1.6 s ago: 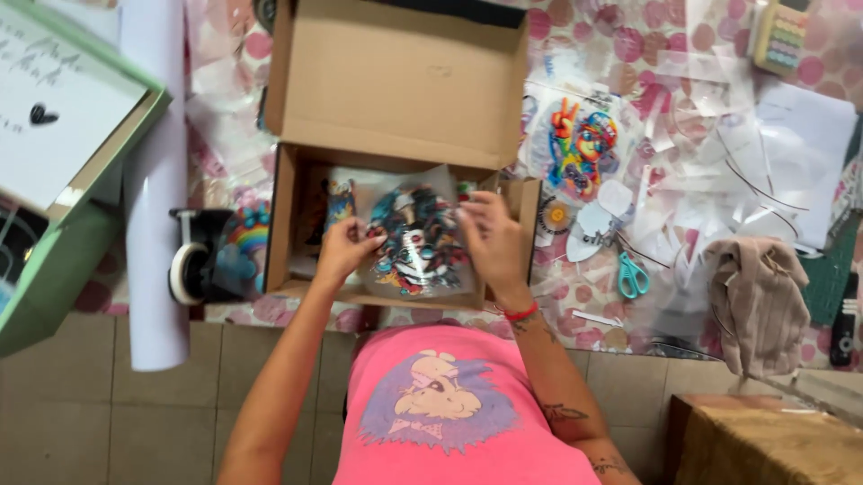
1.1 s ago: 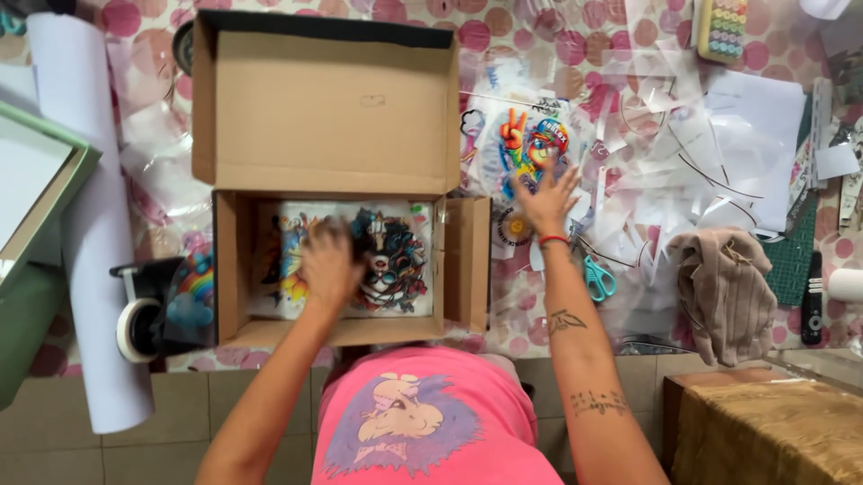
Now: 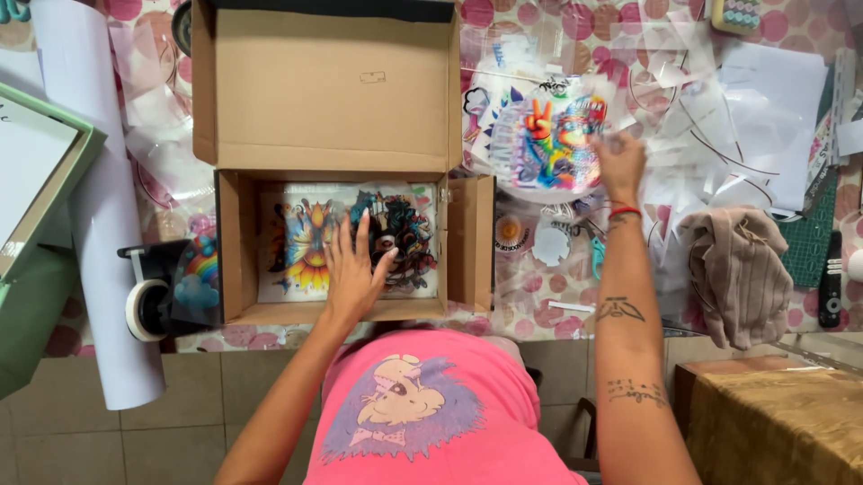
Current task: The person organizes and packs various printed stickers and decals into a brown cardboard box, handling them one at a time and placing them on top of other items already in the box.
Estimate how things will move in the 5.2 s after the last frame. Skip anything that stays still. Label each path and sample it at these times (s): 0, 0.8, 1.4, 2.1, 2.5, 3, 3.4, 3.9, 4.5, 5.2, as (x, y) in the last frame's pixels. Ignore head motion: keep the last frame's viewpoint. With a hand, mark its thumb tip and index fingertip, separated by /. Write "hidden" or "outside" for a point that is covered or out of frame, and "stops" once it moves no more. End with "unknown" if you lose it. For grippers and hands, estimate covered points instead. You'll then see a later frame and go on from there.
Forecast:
Roblox character decal: (562, 141) (532, 207) (557, 167) (425, 239) (339, 256) (352, 238) stops
purple tiger decal: (510, 141) (509, 180) (508, 224) (326, 254) (298, 246) (299, 248) (296, 242) (304, 229) (299, 249) (299, 249)
small round emblem decal: (510, 232) (510, 232) (510, 232) (510, 232) (510, 232) (510, 232) (510, 232) (555, 268) (412, 297) (438, 291)
small shield logo decal: (550, 244) (550, 244) (550, 244) (550, 244) (550, 244) (550, 244) (550, 244) (550, 244) (550, 244) (533, 263)
left hand: (394, 252)/(365, 211) (442, 240)/(419, 186) (416, 257)/(426, 224) (282, 267)/(271, 260) (269, 266)/(260, 227) (293, 268)/(280, 241) (292, 267)/(276, 235) (327, 252)/(318, 228) (402, 284)/(402, 276) (443, 287)/(439, 262)
right hand: (587, 142)/(596, 139) (575, 200)/(581, 185) (556, 203)/(529, 177) (463, 223)/(461, 208) (382, 252)/(379, 231) (466, 233)/(468, 234) (498, 237)/(565, 212) (540, 248)/(562, 241) (491, 229)/(547, 210) (547, 257)/(559, 247)

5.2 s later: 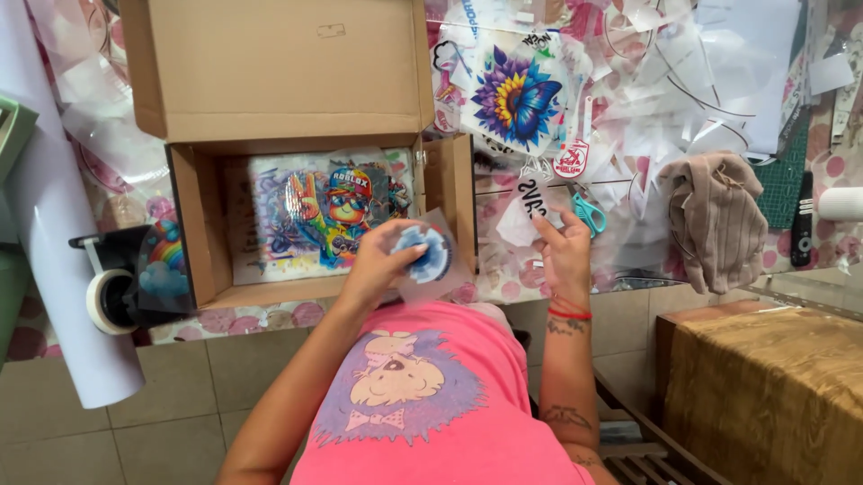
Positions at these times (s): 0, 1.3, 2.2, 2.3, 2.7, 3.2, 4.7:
small shield logo decal: (520, 220) (346, 228) (387, 232) (387, 232) (387, 232) (387, 232) hidden
sunflower butterfly decal: (518, 97) (518, 97) (521, 95) (525, 94) (436, 191) (314, 245) (277, 222)
teal Vans logo and green lettering decals: hidden hidden hidden hidden (531, 95) (544, 98) (357, 227)
left hand: (429, 251)/(424, 226) (345, 221)/(336, 205) (382, 226)/(378, 187) (377, 222)/(368, 188) (390, 193)/(381, 185) (279, 247)/(268, 240) (337, 276)/(341, 206)
right hand: (534, 214)/(545, 203) (524, 197)/(523, 179) (523, 123)/(556, 114) (541, 115)/(554, 112) (501, 189)/(504, 179) (529, 113)/(583, 93) (385, 246)/(373, 210)

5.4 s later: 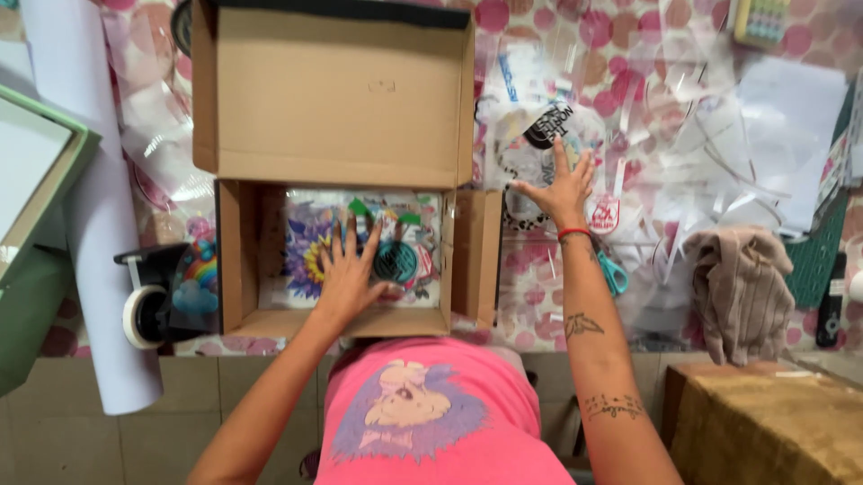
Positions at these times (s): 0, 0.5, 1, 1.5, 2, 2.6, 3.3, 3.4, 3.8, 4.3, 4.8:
leopard heart outline decal: (537, 175) (593, 200) (400, 287) (380, 246) (329, 249) (356, 250) (340, 241) stops
small white winged decal: hidden hidden (525, 188) (525, 188) (545, 172) (427, 254) hidden hidden hidden hidden hidden
Game Mode On decal: hidden (542, 167) (542, 167) (542, 167) (542, 167) (542, 167) (542, 167) (542, 167) (563, 173) (649, 201) (464, 263)
black rectangular decal: hidden hidden hidden hidden hidden hidden hidden hidden hidden (589, 164) (369, 259)
left hand: (388, 287)/(381, 221) (388, 272)/(371, 219) (427, 291)/(415, 257) (374, 264)/(344, 244) (295, 272)/(297, 258) (356, 216)/(363, 216) (377, 300)/(390, 240) (376, 290)/(388, 235) (376, 277)/(376, 229) (432, 280)/(421, 228) (369, 274)/(363, 274)
right hand: (514, 182)/(561, 134) (588, 203)/(613, 185) (440, 297)/(459, 232) (545, 189)/(571, 165) (535, 182)/(574, 143) (419, 251)/(426, 224) (514, 175)/(539, 164) (532, 181)/(588, 155) (588, 182)/(602, 182) (682, 216)/(692, 222) (508, 268)/(509, 254)

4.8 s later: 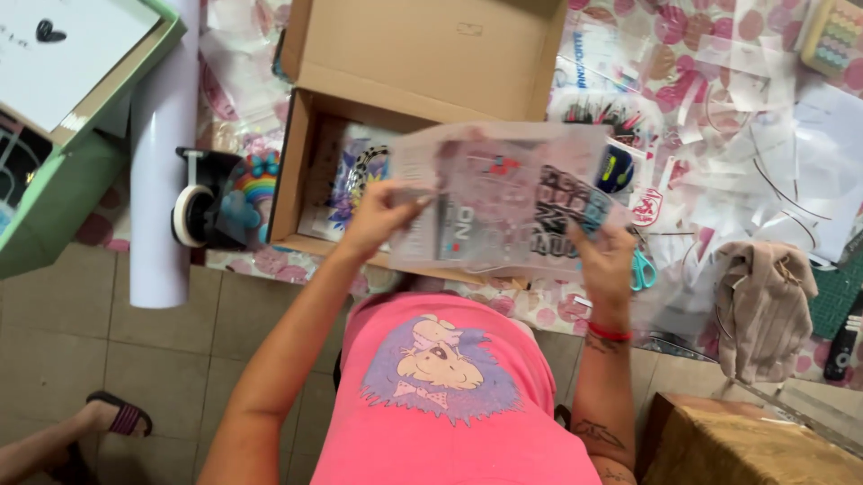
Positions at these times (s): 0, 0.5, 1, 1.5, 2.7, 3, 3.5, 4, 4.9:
Game Mode On decal: (533, 205) (562, 163) (438, 197) (432, 202) (474, 183) stops
black rectangular decal: (429, 195) (322, 165) (373, 174) (370, 174) (370, 174) (370, 174) (370, 174) (370, 174) hidden
leopard LOVE decal with blue round logo: (607, 135) (607, 135) (607, 135) (607, 135) (607, 135) (618, 144) (729, 182) (478, 199) (382, 195)
left hand: (431, 206)/(424, 204) (291, 194)/(286, 190) (352, 182)/(338, 144) (382, 249)/(387, 201) (402, 232)/(401, 202) (405, 229)/(401, 196) (498, 216)/(493, 183) (406, 214)/(414, 185) (399, 247)/(387, 177)
right hand: (566, 225)/(570, 211) (591, 196)/(602, 183) (479, 213)/(481, 200) (467, 225)/(475, 225) (606, 171)/(662, 159) (655, 166)/(663, 165) (801, 226)/(832, 218) (557, 222)/(564, 193) (560, 209)/(545, 188)

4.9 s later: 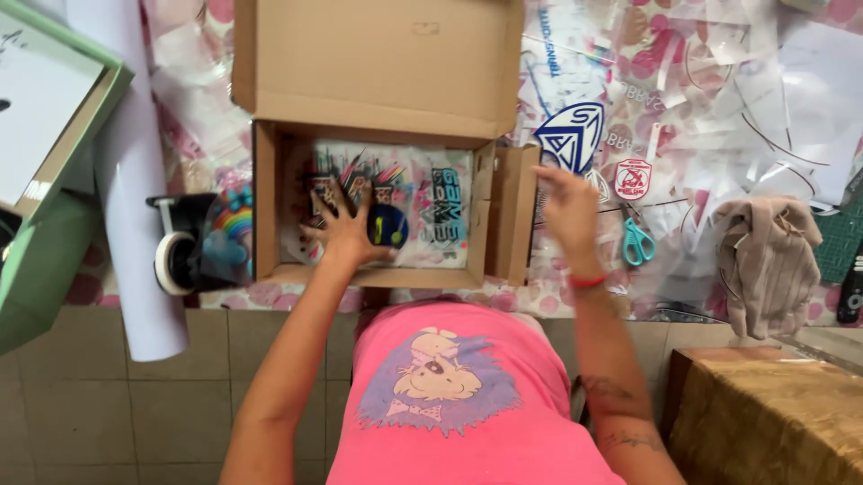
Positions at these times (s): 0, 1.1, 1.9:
large blue shield logo decal: (570, 136) (501, 203) (423, 235)
left hand: (391, 257)/(367, 187) (463, 226)/(464, 196) (397, 253)/(382, 249)
right hand: (547, 196)/(529, 176) (511, 220)/(533, 176) (610, 179)/(635, 178)

